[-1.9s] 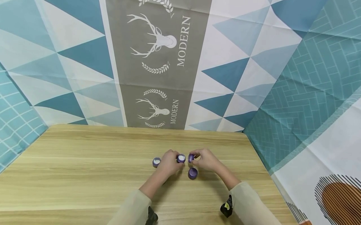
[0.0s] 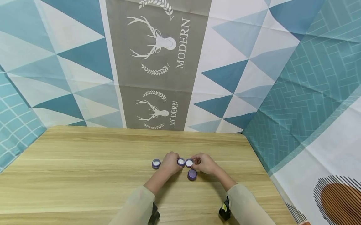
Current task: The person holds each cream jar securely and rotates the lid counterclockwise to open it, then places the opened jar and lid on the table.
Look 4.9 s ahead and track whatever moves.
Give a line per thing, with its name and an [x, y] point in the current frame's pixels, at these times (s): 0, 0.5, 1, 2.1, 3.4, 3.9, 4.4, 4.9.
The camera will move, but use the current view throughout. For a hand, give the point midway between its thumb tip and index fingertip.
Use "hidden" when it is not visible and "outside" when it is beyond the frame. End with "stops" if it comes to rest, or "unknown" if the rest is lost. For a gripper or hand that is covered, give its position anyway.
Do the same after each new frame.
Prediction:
left hand: [177, 168] [177, 163] [170, 161] [158, 171] [156, 184] [156, 186] stops
right hand: [188, 165] [189, 164] [191, 160] [175, 168] [161, 180] [159, 182] stops

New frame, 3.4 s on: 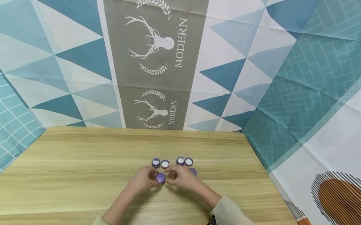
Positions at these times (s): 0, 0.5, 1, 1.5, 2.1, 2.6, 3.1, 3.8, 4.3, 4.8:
small purple cream jar with screw lid: [161, 178] [160, 178] [160, 178] [162, 177] [163, 174] stops

